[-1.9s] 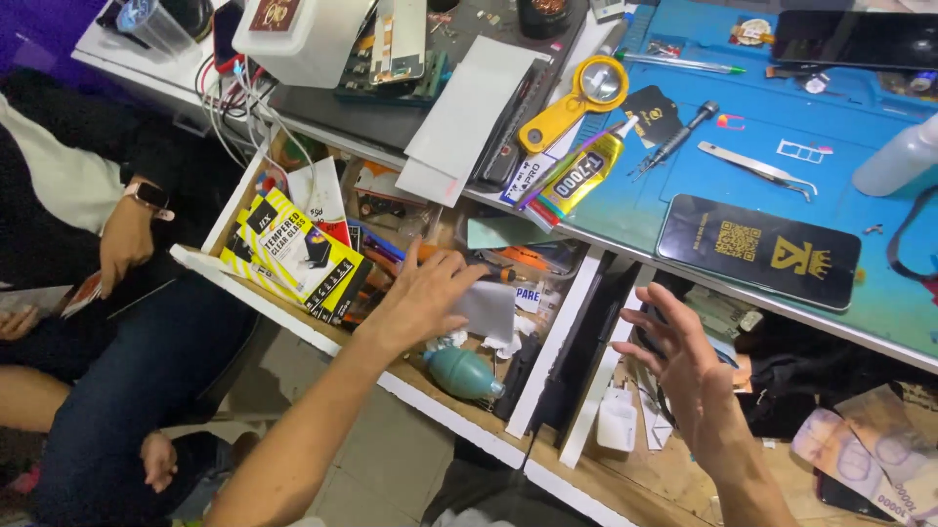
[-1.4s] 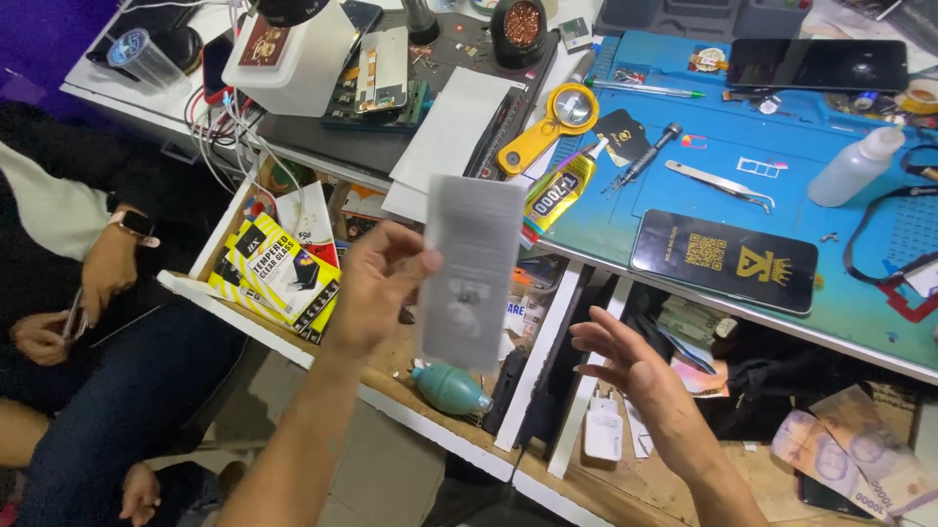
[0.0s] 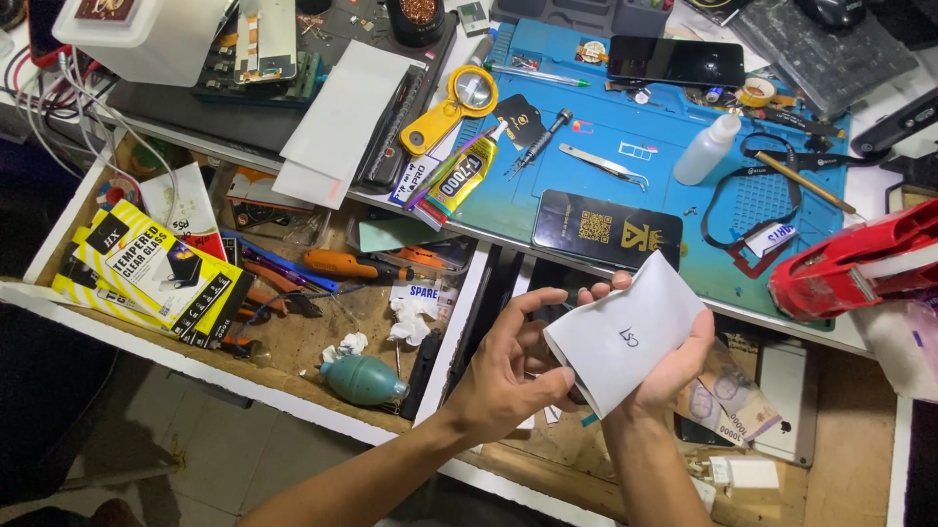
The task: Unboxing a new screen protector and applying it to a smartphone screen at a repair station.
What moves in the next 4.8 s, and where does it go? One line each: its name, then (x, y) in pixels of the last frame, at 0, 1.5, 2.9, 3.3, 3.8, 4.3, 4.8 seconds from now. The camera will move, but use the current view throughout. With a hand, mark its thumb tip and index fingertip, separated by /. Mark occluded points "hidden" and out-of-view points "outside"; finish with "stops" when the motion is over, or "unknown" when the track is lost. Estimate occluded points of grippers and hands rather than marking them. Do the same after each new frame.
white paper sleeve marked C57: (624, 332) (479, 326) (399, 313) (412, 320) (516, 358) (576, 274) (567, 246)
black glass screen protector: hidden (443, 177) (619, 261) (615, 246) (624, 239) (613, 230) (608, 224)
left hand: (567, 376)/(564, 295) (398, 153)/(331, 64) (385, 283)/(395, 277) (400, 291)/(410, 286) (503, 337)/(491, 331) (547, 287)/(541, 278) (530, 257)/(530, 252)
right hand: (701, 307)/(638, 267) (671, 394)/(516, 293) (641, 282)/(607, 296) (636, 261)/(595, 277) (663, 269)/(612, 298) (645, 275)/(676, 245) (670, 276)/(683, 252)

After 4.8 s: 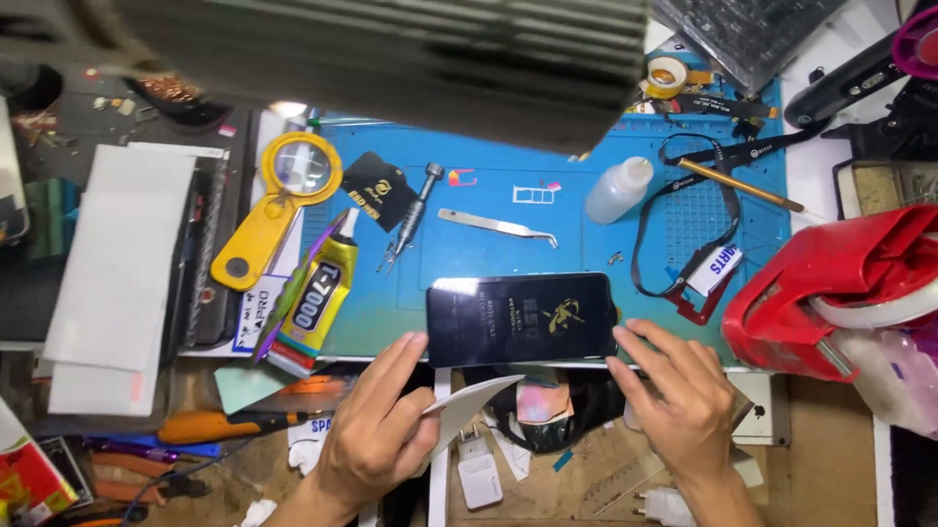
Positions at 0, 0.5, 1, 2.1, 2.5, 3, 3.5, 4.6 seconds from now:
white paper sleeve marked C57: (466, 407) (441, 430) (444, 411) (739, 380) (591, 455) (550, 489) (545, 493) (552, 506)
black glass screen protector: (520, 319) (531, 314) (531, 314) (540, 327) outside outside (498, 508) (508, 396)
left hand: (430, 407)/(429, 395) (434, 407)/(429, 391) (440, 402)/(435, 387) (514, 374)/(535, 341) outside outside outside/(444, 521) (495, 448)/(392, 352)
right hand: (611, 357)/(619, 329) (619, 356)/(629, 328) (625, 360)/(627, 333) (882, 409)/(842, 359) (598, 493)/(628, 522) outside outside outside/(530, 479)

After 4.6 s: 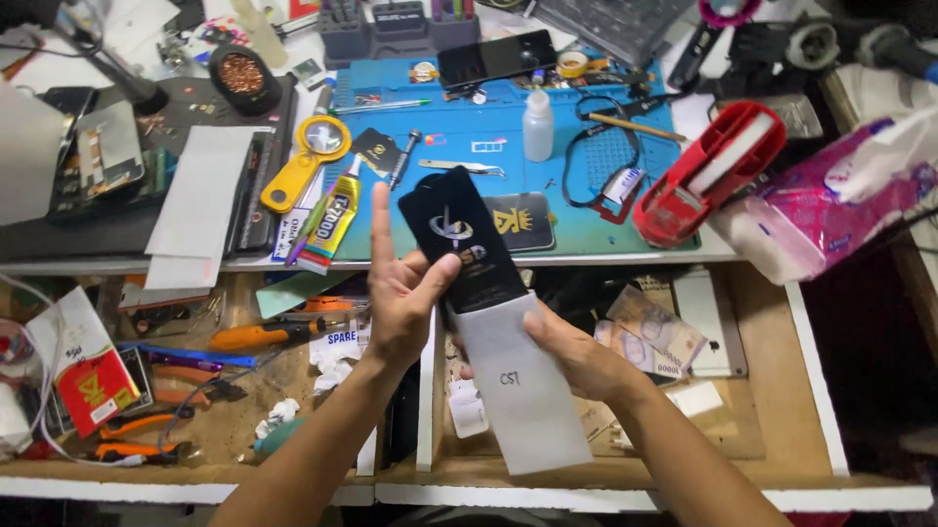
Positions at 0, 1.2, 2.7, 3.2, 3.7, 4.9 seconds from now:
white paper sleeve marked C57: (522, 385) (306, 344) (69, 411) stops
smartphone with gold crown logo on screen: (513, 222) (513, 222) (506, 193) (543, 229) (539, 230) (502, 265)
left hand: (449, 259)/(379, 196) (181, 336)/(193, 267) (502, 249)/(494, 162) (518, 263)/(513, 221) (474, 298)/(474, 234) (449, 258)/(438, 196)
right hand: (515, 322)/(480, 297) (538, 264)/(481, 258) (618, 217)/(589, 227) (553, 237)/(496, 222) (534, 237)/(511, 219) (483, 275)/(465, 264)

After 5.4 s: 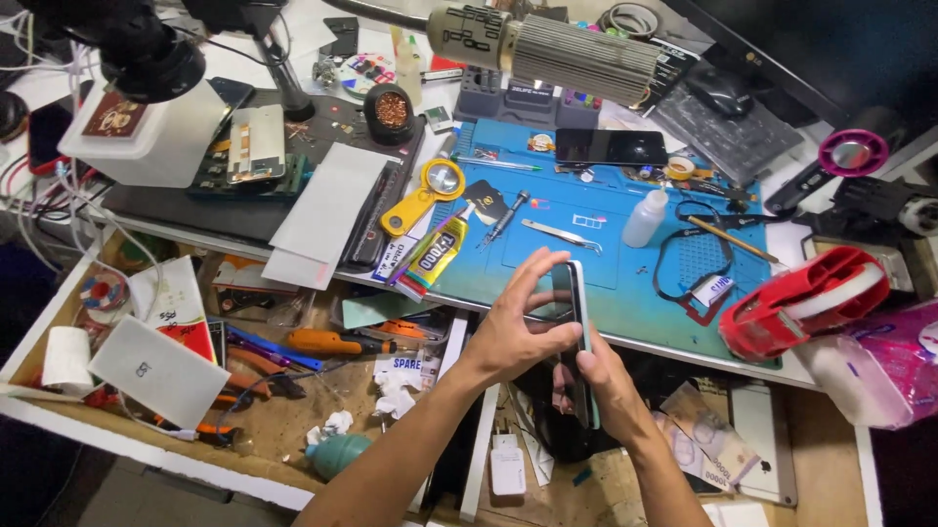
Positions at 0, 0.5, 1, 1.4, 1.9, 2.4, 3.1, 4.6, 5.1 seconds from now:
left hand: (576, 329)/(569, 257) (571, 329)/(567, 257) (573, 330)/(568, 257) (573, 327)/(567, 255) (574, 328)/(566, 255) (577, 328)/(569, 256) (586, 325)/(556, 243) (578, 319)/(553, 249) (583, 320)/(566, 257)
right hand: (581, 350)/(553, 315) (583, 338)/(555, 333) (584, 339)/(555, 340) (583, 342)/(553, 339) (581, 341)/(553, 339) (580, 344)/(552, 336) (584, 346)/(555, 314) (577, 345)/(557, 305) (580, 336)/(545, 314)

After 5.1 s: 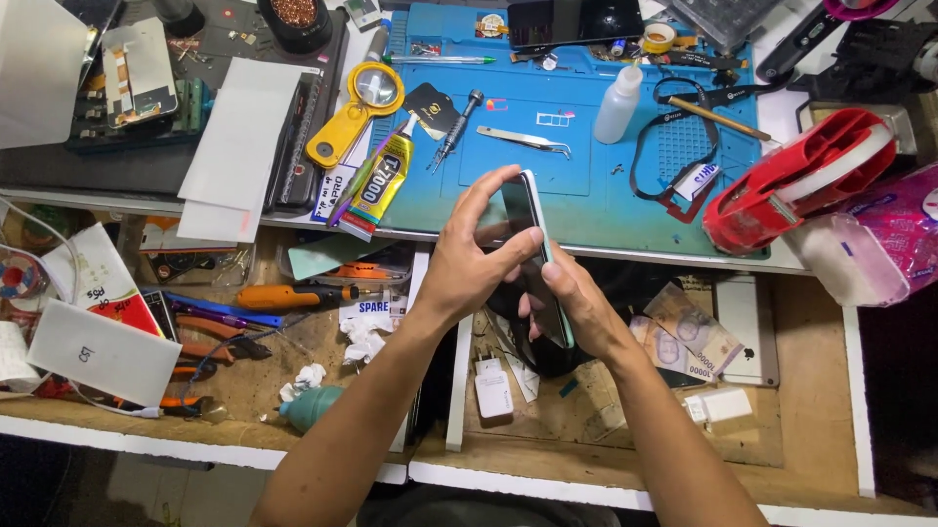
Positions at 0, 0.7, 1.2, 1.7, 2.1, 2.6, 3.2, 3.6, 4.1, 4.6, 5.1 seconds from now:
smartphone with gold crown logo on screen: (538, 259) (542, 257) (552, 252) (542, 260) (537, 266) (538, 268) (532, 274) (539, 269) (616, 248) (619, 252) (578, 261)
left hand: (544, 242)/(521, 168) (541, 230)/(521, 169) (552, 238)/(503, 170) (556, 266)/(509, 148) (549, 267)/(513, 164) (543, 260)/(521, 175) (544, 249)/(514, 181) (551, 262)/(510, 158) (530, 255)/(546, 177) (540, 247)/(552, 180) (508, 200)/(515, 208)
right hand: (544, 260)/(507, 238) (559, 250)/(508, 271) (572, 249)/(518, 271) (545, 288)/(519, 255) (533, 290)/(525, 220) (543, 287)/(521, 226) (541, 286)/(513, 258) (551, 281)/(515, 266) (661, 236)/(583, 237) (653, 235)/(616, 287) (616, 242)/(552, 257)

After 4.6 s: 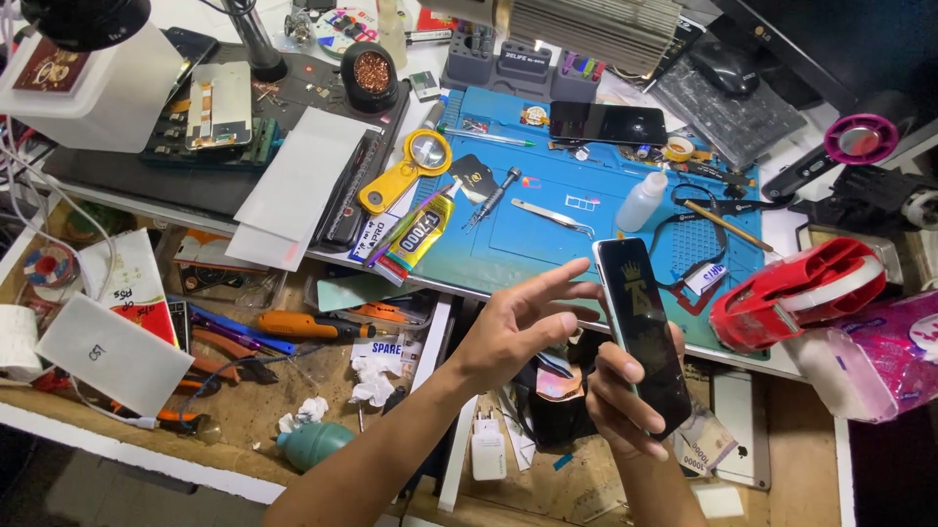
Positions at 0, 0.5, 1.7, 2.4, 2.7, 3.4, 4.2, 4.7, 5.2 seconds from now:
smartphone with gold crown logo on screen: (640, 337) (600, 339) (664, 331) (685, 320) (673, 328) (731, 352) (660, 335) (621, 343) (622, 345)
small white SIM tray: (580, 203) (580, 203) (580, 203) hidden hidden (597, 181) (600, 264) (603, 336) (602, 334)
left hand: (573, 322)/(586, 262) (543, 273)/(548, 281) (657, 307)/(650, 255) (587, 206)/(595, 195) (588, 209)/(591, 207) (599, 182)/(595, 180) (614, 325)/(636, 331) (607, 342)/(630, 345) (586, 333)/(597, 313)
right hand: (672, 325)/(636, 370) (634, 326)/(574, 331) (737, 339)/(655, 302) (688, 323)/(787, 286) (687, 335)/(693, 300) (755, 371)/(744, 325) (672, 350)/(662, 326) (620, 337)/(609, 341) (601, 339)/(597, 348)

